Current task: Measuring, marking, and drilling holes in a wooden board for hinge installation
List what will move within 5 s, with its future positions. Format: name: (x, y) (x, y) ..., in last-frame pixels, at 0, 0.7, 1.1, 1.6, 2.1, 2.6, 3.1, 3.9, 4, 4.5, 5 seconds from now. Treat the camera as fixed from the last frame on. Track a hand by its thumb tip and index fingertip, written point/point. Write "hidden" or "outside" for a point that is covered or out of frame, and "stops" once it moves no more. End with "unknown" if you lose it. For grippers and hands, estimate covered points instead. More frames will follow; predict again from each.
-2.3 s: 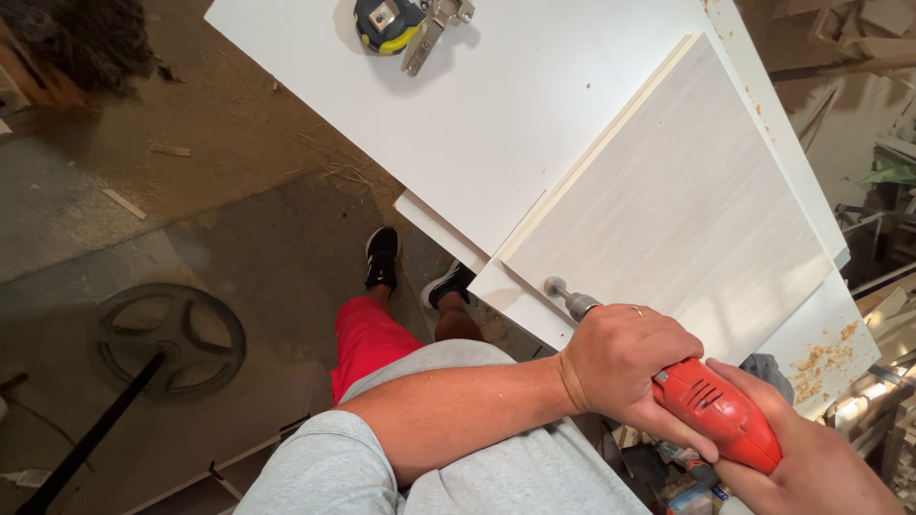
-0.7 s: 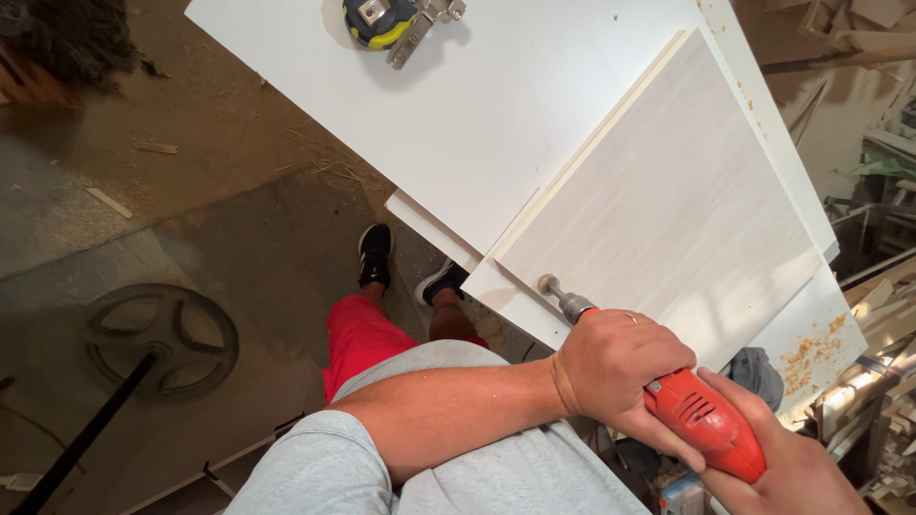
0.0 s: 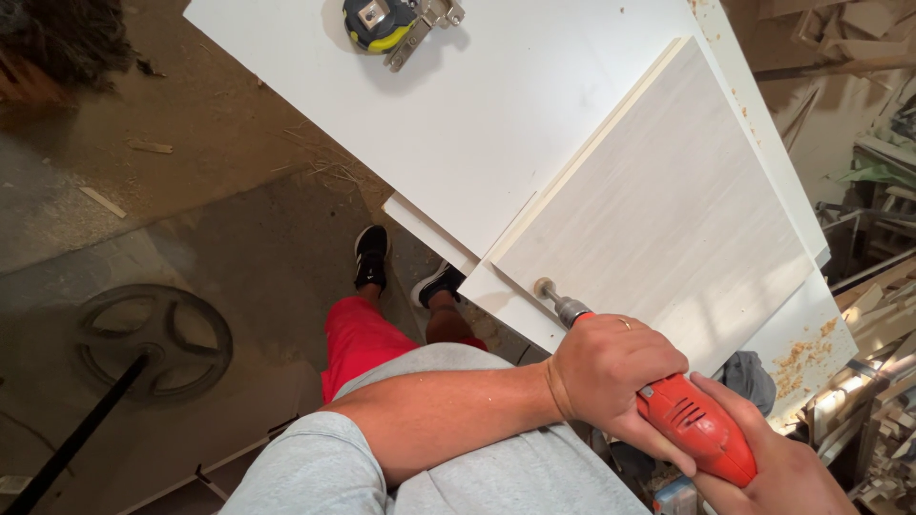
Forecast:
red electric drill: (668, 399) (670, 403) (677, 388) (673, 395) (679, 385) (680, 389) (682, 377) (681, 380) (679, 380) (676, 387) (677, 390)
left hand: (693, 476)/(674, 378) (699, 478)/(676, 385) (703, 460)/(672, 369) (697, 468)/(672, 373) (704, 454)/(673, 366) (702, 460)/(675, 367) (704, 449)/(661, 366) (698, 452)/(651, 372) (699, 455)/(654, 372) (692, 463)/(663, 374) (696, 469)/(666, 381)
right hand: (701, 471)/(705, 377) (697, 476)/(703, 381) (710, 462)/(709, 362) (698, 466)/(706, 370) (708, 459)/(706, 364) (710, 457)/(712, 363) (721, 433)/(711, 348) (728, 438)/(711, 348) (726, 444)/(710, 352) (718, 449)/(713, 356) (721, 456)/(717, 363)

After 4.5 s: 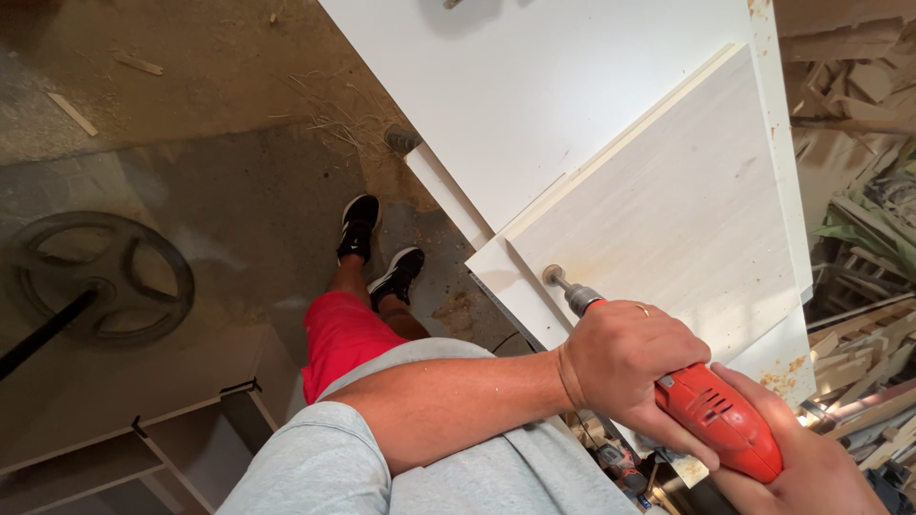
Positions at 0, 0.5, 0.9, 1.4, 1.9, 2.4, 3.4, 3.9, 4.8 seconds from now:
red electric drill: (688, 391) (687, 394) (691, 395) (703, 377) (681, 398) (705, 387) (674, 395) (698, 373) (678, 390)
left hand: (720, 465)/(690, 372) (720, 473)/(691, 380) (729, 468)/(697, 382) (746, 448)/(687, 364) (711, 476)/(700, 379) (742, 453)/(699, 371) (702, 478)/(689, 373) (736, 441)/(684, 360) (706, 467)/(686, 368)
right hand: (713, 459)/(718, 367) (714, 467)/(720, 374) (712, 462)/(720, 376) (728, 439)/(722, 354) (712, 476)/(721, 371) (719, 444)/(723, 368) (712, 474)/(715, 365) (727, 436)/(723, 353) (710, 465)/(715, 365)

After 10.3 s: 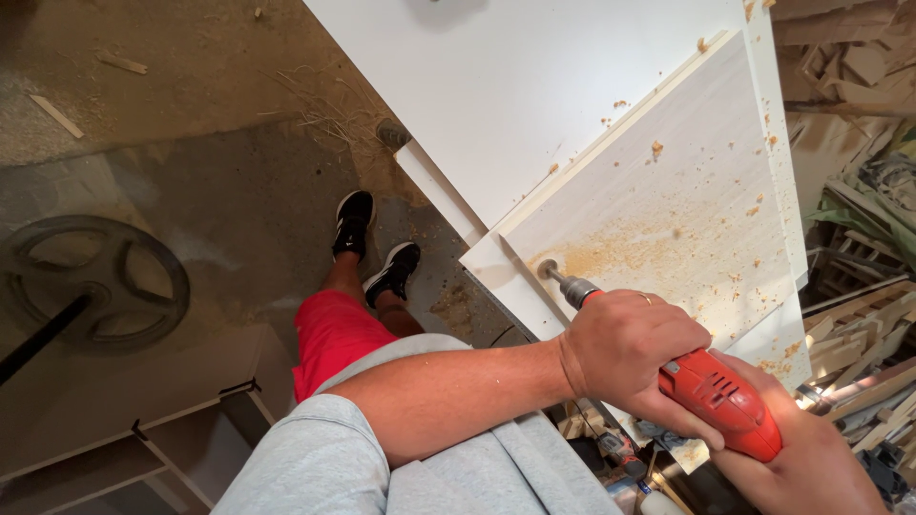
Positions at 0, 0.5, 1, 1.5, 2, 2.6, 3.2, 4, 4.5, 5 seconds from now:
left hand: (725, 444)/(680, 361) (708, 456)/(684, 362) (720, 446)/(684, 364) (707, 455)/(685, 361) (707, 442)/(684, 354) (717, 451)/(696, 367) (719, 442)/(687, 355) (706, 447)/(681, 361) stops
right hand: (714, 442)/(707, 363) (704, 454)/(710, 360) (705, 441)/(709, 364) (707, 457)/(719, 359) (717, 448)/(714, 352) (700, 441)/(703, 370) (711, 440)/(703, 356) (699, 450)/(706, 361) stops

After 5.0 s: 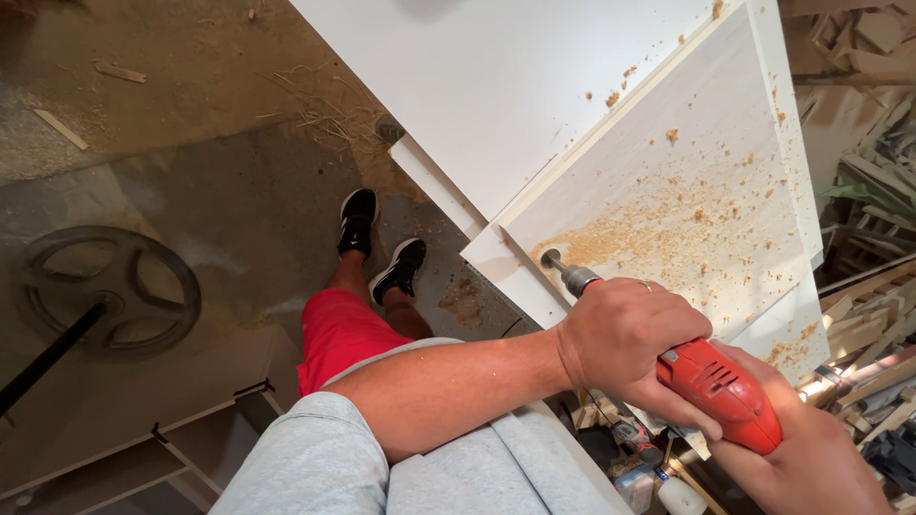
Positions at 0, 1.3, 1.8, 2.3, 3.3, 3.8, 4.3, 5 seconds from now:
red electric drill: (688, 368) (690, 366) (691, 366) (690, 367) (687, 366) (691, 365) (693, 366) (711, 387)
left hand: (720, 434)/(687, 348) (723, 429)/(679, 348) (722, 431)/(678, 350) (722, 430)/(676, 349) (718, 433)/(686, 345) (725, 430)/(678, 348) (731, 436)/(694, 353) (753, 473)/(717, 385)
right hand: (706, 434)/(711, 352) (712, 431)/(706, 350) (709, 432)/(706, 354) (713, 435)/(712, 356) (710, 435)/(711, 349) (714, 432)/(707, 354) (713, 442)/(713, 361) (725, 469)/(734, 396)

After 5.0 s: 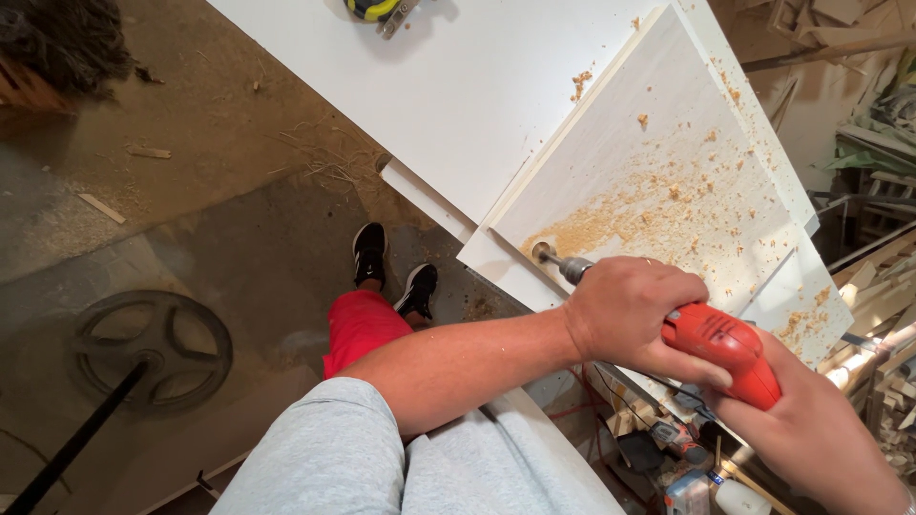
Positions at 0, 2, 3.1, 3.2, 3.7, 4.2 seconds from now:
red electric drill: (690, 328) (474, 392) (613, 333) (629, 344) (727, 403) (735, 385)
left hand: (725, 384)/(688, 319) (517, 416)/(481, 392) (446, 59)/(423, 13) (420, 49)/(410, 4) (400, 39)/(386, 26) (399, 53)/(367, 5)
right hand: (720, 404)/(722, 339) (502, 431)/(477, 393) (612, 388)/(576, 385) (622, 394)/(586, 388) (703, 441)/(674, 423) (718, 409)/(694, 397)

